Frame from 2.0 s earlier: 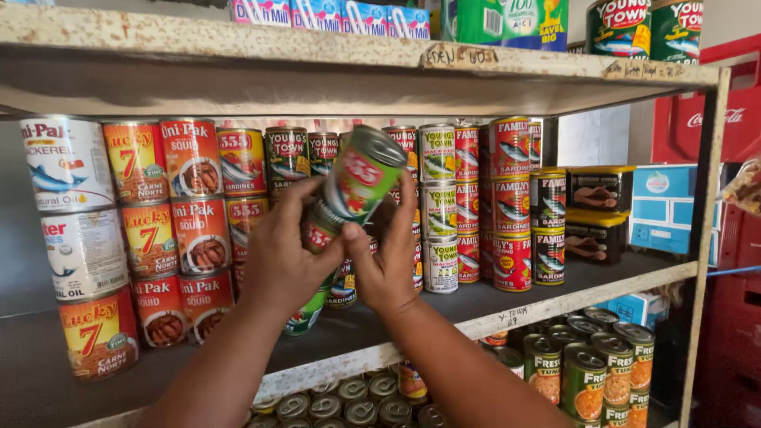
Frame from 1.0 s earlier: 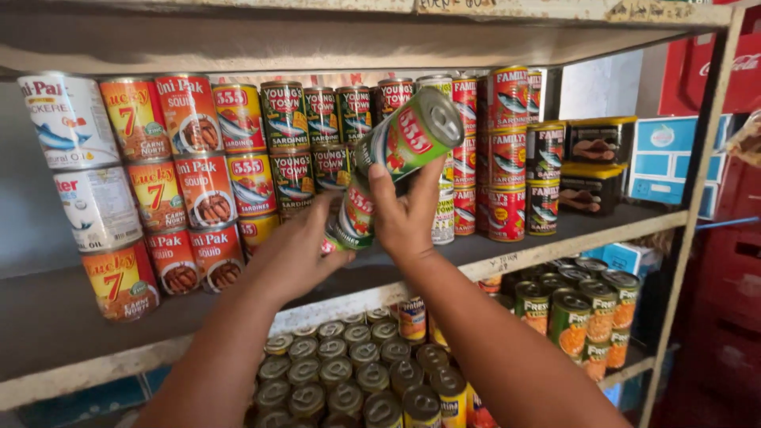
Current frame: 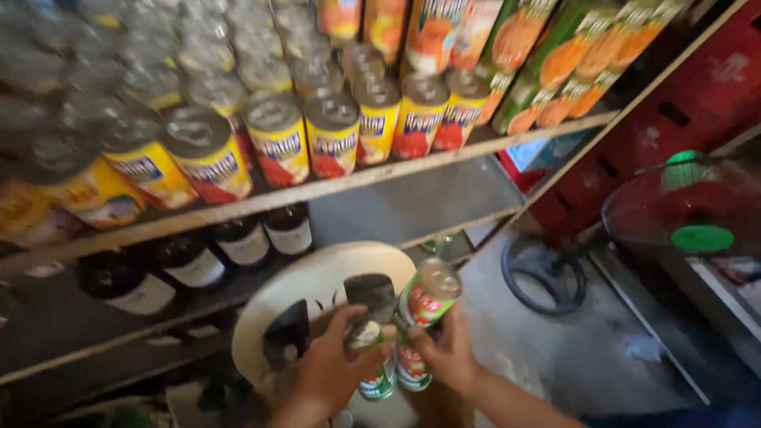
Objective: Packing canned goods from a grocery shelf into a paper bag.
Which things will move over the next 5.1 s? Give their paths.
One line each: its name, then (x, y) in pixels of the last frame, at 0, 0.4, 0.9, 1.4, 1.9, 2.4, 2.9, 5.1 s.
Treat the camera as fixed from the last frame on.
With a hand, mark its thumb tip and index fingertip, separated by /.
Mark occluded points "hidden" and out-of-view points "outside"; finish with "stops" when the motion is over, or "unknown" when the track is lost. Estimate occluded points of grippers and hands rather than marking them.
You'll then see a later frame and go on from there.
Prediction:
green 555 sardine can: (428, 294) (410, 367) (414, 377) (418, 387) (371, 407) outside (410, 410) hidden
green 555 sardine can: (413, 363) (419, 421) (424, 421) (429, 425) (409, 396) (390, 374) hidden hidden
green 555 sardine can: (373, 360) outside (386, 400) (381, 392) (376, 384) (371, 376) (371, 376) hidden
left hand: (388, 345)/(367, 312) (398, 426)/(377, 401) (391, 392)/(371, 369) (402, 405)/(394, 357) (367, 395)/(353, 391) (368, 427)/(374, 425) (386, 412)/(393, 424) (356, 252)/(360, 238)
right hand: (415, 327)/(429, 293) (403, 389)/(417, 359) (412, 398)/(428, 370) (418, 408)/(430, 376) (396, 412)/(396, 366) (384, 387)/(384, 369) outside/(397, 412) (368, 236)/(347, 235)

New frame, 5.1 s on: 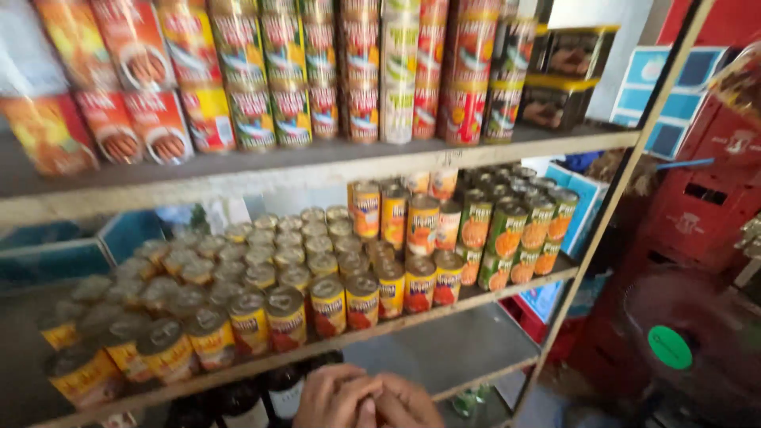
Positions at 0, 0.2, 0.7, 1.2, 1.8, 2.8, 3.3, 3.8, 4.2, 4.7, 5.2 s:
dark green Young's Town sardine can: hidden outside outside outside outside outside outside (266, 107) (379, 397) outside outside
dark green Young's Town sardine can: (239, 50) (239, 50) (239, 50) (239, 50) (271, 46) (270, 24) (242, 19) outside outside outside outside
dark green Young's Town sardine can: (283, 48) (283, 48) (283, 48) (283, 48) (313, 60) (316, 57) (328, 43) (402, 129) (414, 388) outside outside
dark green Young's Town sardine can: (291, 114) (291, 114) (291, 114) (291, 114) (319, 125) (311, 117) (306, 99) (365, 194) outside outside outside
left hand: (368, 397)/(370, 383) (343, 278)/(345, 250) (259, 63)/(249, 12) (288, 43)/outside (274, 44)/outside (294, 67)/outside (302, 70)/(317, 9) (349, 193)/(316, 122) outside/(358, 407) outside outside
right hand: (377, 380)/(360, 380) (357, 272)/(339, 272) (311, 91)/(338, 38) (300, 129)/(322, 52) (301, 124)/(331, 47) (297, 102)/(345, 28) (297, 86)/(363, 19) (360, 189)/(477, 110) outside/(457, 395) outside outside

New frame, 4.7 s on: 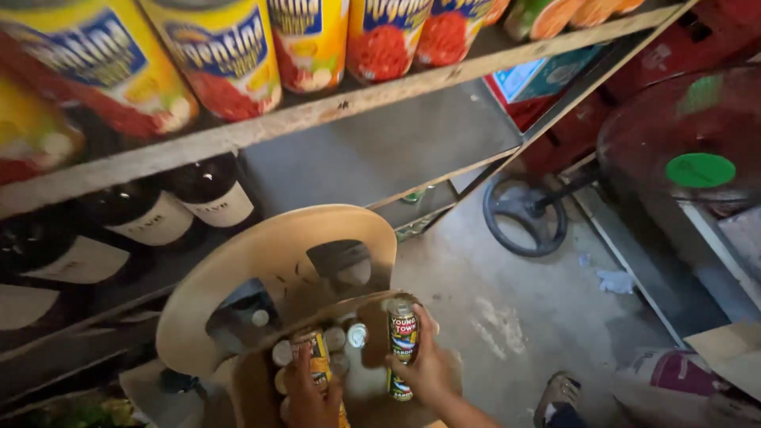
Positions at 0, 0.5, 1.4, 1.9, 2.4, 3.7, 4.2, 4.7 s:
dark green Young's Town sardine can: (312, 358) (343, 349) (347, 324) (372, 302) (399, 292) (395, 276) (395, 276) hidden
dark green Young's Town sardine can: (337, 410) (350, 398) hidden hidden hidden hidden hidden hidden
dark green Young's Town sardine can: (403, 327) (378, 325) (388, 284) (378, 281) (378, 281) (378, 281) (378, 281) hidden
dark green Young's Town sardine can: (401, 378) (382, 380) (388, 373) (386, 381) hidden hidden hidden hidden
left hand: (335, 378)/(303, 344) (363, 379)/(343, 350) (362, 354)/(338, 336) (381, 334)/(369, 307) (408, 329)/(403, 300) (355, 355)/(358, 337) unknown
right hand: (388, 361)/(422, 306) (375, 368)/(396, 324) (387, 320)/(400, 310) (395, 376)/(393, 353) (386, 392)/(382, 384) (402, 365)/(394, 315) unknown

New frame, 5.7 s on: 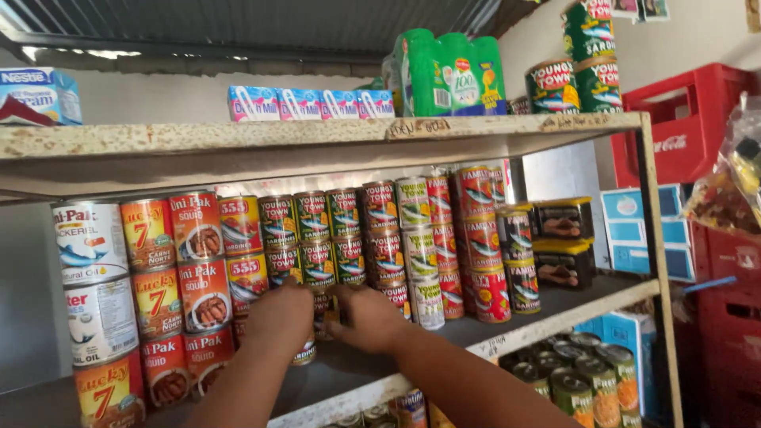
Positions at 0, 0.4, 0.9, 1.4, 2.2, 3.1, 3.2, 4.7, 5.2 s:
dark green Young's Town sardine can: (301, 341) (344, 301) (348, 307) (344, 309) (360, 338) outside outside outside hidden
dark green Young's Town sardine can: (345, 213) (345, 213) (345, 213) (336, 224) (263, 345) outside outside outside hidden
left hand: (298, 308)/(296, 304) (337, 298)/(338, 296) (339, 238)/(328, 202) (341, 221)/(324, 200) (252, 314)/(223, 289) outside outside outside unknown
right hand: (330, 328)/(327, 292) (333, 335)/(350, 282) (337, 330)/(360, 279) (333, 329)/(357, 280) (334, 368)/(351, 276) outside outside outside unknown

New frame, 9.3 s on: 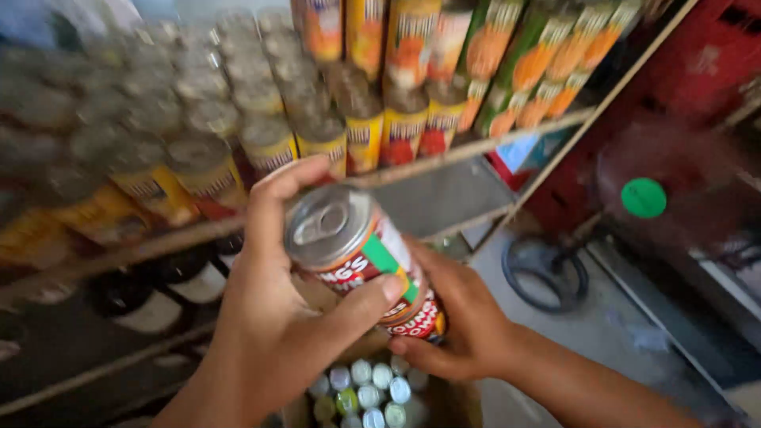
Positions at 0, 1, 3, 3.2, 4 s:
red Young's Town sardine can: (351, 250) outside hidden hidden hidden
red Young's Town sardine can: (410, 315) outside hidden hidden hidden
left hand: (388, 286)/(329, 176) outside unknown
right hand: (396, 342)/(402, 236) outside/(417, 413) unknown

